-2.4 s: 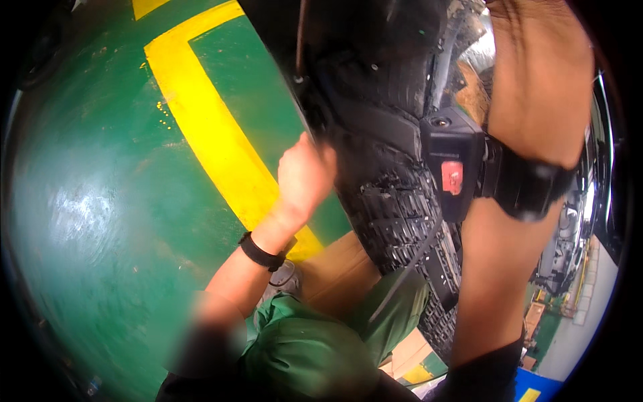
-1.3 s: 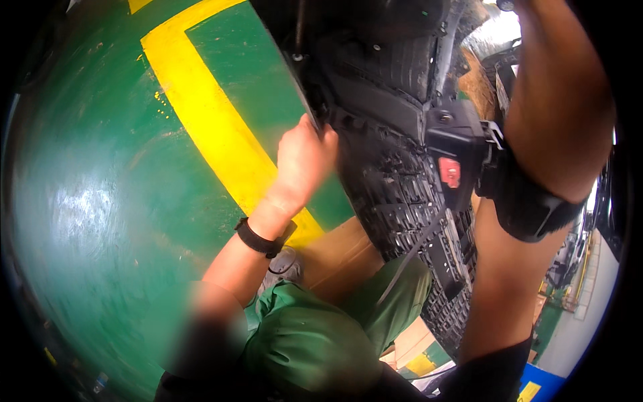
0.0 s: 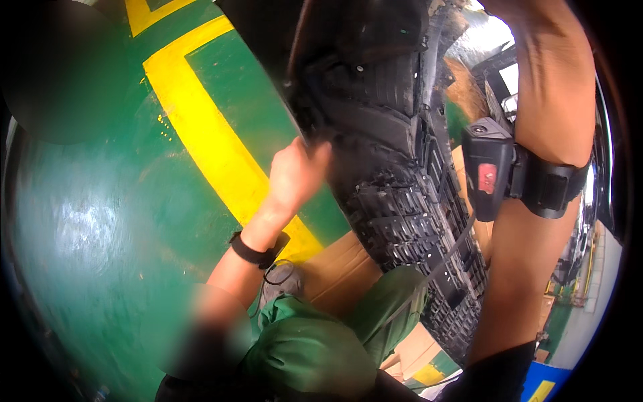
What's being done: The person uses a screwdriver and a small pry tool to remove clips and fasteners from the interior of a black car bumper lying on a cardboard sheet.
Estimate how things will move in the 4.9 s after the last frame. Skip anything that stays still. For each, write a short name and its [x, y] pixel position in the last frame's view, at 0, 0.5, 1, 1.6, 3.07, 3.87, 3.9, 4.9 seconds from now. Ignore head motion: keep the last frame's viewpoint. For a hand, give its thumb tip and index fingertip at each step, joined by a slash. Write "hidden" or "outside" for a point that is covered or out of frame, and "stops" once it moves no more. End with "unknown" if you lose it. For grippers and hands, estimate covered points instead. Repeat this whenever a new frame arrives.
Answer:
red-handled screwdriver: hidden hidden [330, 48] [474, 100] [468, 114] hidden hidden [392, 315]
black car bumper with grille: [402, 206] [406, 213] [419, 228] stops
left hand: [326, 145]/[302, 154] [289, 82]/[275, 65] [285, 82]/[277, 73] [285, 79]/[276, 72] [279, 74]/[269, 67] [284, 67]/[275, 63] [283, 67]/[275, 62] [267, 141]/[273, 150]

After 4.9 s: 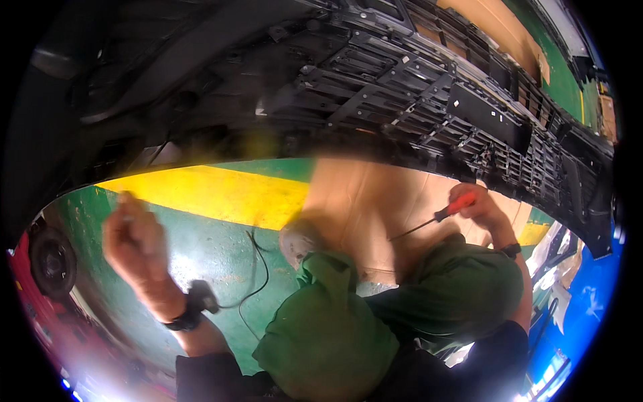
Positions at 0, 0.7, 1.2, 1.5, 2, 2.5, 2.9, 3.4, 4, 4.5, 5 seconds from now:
red-handled screwdriver: [444, 212] [368, 222] [314, 209] stops
black car bumper with grille: [412, 95] [412, 95] [412, 95] [271, 43] [284, 43] [261, 18] [269, 6] [278, 22] [284, 34] [322, 107] [325, 111]
left hand: [117, 206]/[126, 205] [221, 196]/[226, 199] [89, 191]/[120, 189] [29, 184]/[49, 168] [38, 188]/[43, 170] [46, 180]/[49, 168] [27, 199]/[28, 187] [38, 205]/[41, 191] [36, 206]/[40, 196] [56, 205]/[62, 211] [73, 221]/[47, 214]
right hand: [463, 216]/[455, 201] [362, 232]/[362, 217] [334, 219]/[328, 211] [149, 160]/[127, 98] [134, 171]/[123, 122] [77, 175]/[66, 141] [61, 162]/[77, 147] [63, 175]/[75, 166] [57, 187]/[72, 170] [64, 186]/[75, 178] [100, 160]/[112, 149]

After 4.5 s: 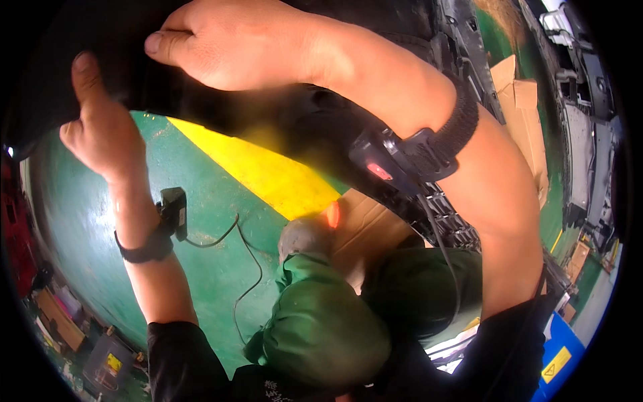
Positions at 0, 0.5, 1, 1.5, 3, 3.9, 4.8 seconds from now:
black car bumper with grille: [412, 161] [404, 163] [412, 114] [419, 125] [413, 173] [415, 181] [446, 145]
left hand: [95, 68]/[93, 81] [100, 102]/[74, 71] [83, 90]/[101, 71] [119, 79]/[93, 72] [91, 98]/[103, 85] [73, 114]/[94, 101] [144, 114]/[128, 94]
right hand: [147, 55]/[154, 56] [224, 66]/[227, 62] [219, 64]/[235, 80] [214, 83]/[248, 101] [367, 94]/[368, 93] [373, 93]/[376, 96] [337, 123]/[342, 86]

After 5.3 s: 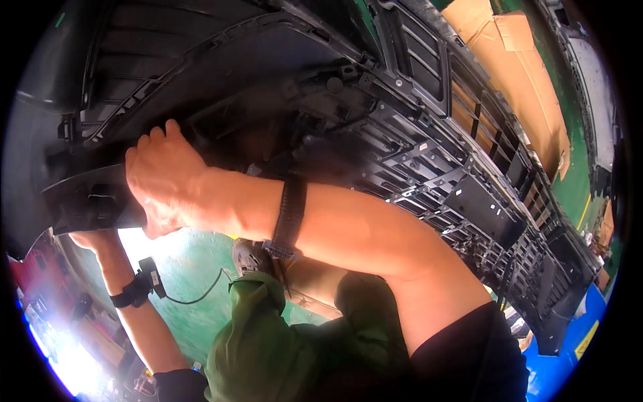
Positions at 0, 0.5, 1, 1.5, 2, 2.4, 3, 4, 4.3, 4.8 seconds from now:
black car bumper with grille: [402, 161] [392, 159] [390, 176] [342, 161] [332, 169] [323, 175] [300, 189] [505, 219] stops
left hand: [88, 191]/[79, 188] [80, 210]/[77, 203] [78, 231]/[75, 221] [79, 230]/[76, 219] [77, 225]/[74, 214] [78, 211]/[74, 200] [79, 214]/[78, 194] [159, 245]/[197, 240] [293, 283]/[308, 252] [490, 319]/[523, 295]
right hand: [162, 209]/[154, 164] [167, 204]/[156, 162] [291, 67]/[288, 21] [324, 131]/[307, 66] [323, 125]/[308, 66] [322, 132]/[311, 66] [338, 122]/[315, 66] [245, 206]/[226, 236] [279, 188]/[250, 201] [513, 239]/[502, 245]

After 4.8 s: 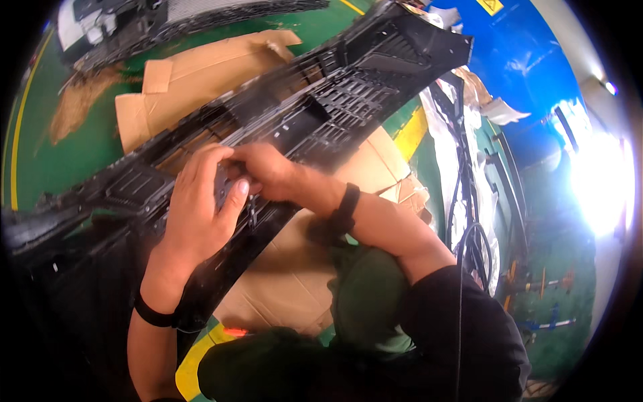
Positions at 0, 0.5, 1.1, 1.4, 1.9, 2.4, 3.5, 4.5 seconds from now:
black car bumper with grille: [276, 131] [276, 131] [276, 131] [276, 131] [276, 131] [276, 131] [308, 125] [311, 109]
left hand: [241, 185]/[228, 152] [265, 209]/[255, 175] [312, 200]/[309, 170] [293, 199]/[301, 177] [290, 193]/[293, 177] [290, 195]/[291, 177] [301, 206]/[292, 186] [313, 210]/[307, 195]
right hand: [228, 148]/[226, 161] [325, 128]/[321, 135] [419, 183]/[416, 184] [432, 210]/[429, 209] [447, 222]/[446, 220] [438, 214]/[436, 214] [444, 191]/[440, 192] [369, 145]/[366, 145]

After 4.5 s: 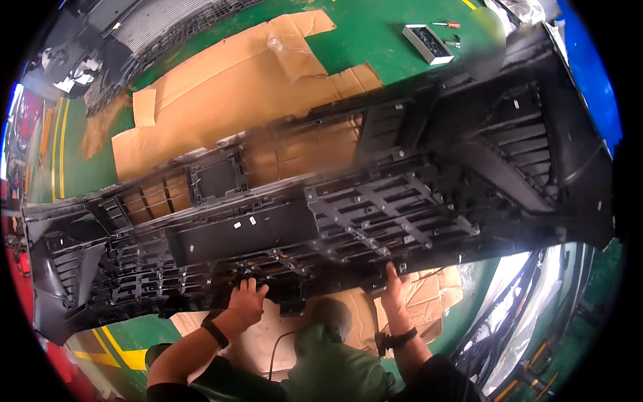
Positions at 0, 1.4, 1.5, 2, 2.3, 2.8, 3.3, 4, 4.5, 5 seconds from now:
black car bumper with grille: [271, 223] [245, 228] [245, 228] [268, 220] [281, 219] [303, 209] [265, 220] [265, 230] stops
left hand: [258, 307]/[264, 289] [280, 317]/[277, 300] [282, 319]/[280, 302] [280, 318]/[272, 296] [277, 323]/[272, 293] [275, 325]/[265, 291] [285, 315]/[273, 294] outside outside unknown
right hand: [389, 262]/[391, 255] [397, 244]/[397, 238] [397, 244]/[397, 239] [407, 267]/[401, 267] [415, 266]/[418, 265] [403, 274]/[409, 270] [389, 268]/[392, 264] outside unknown

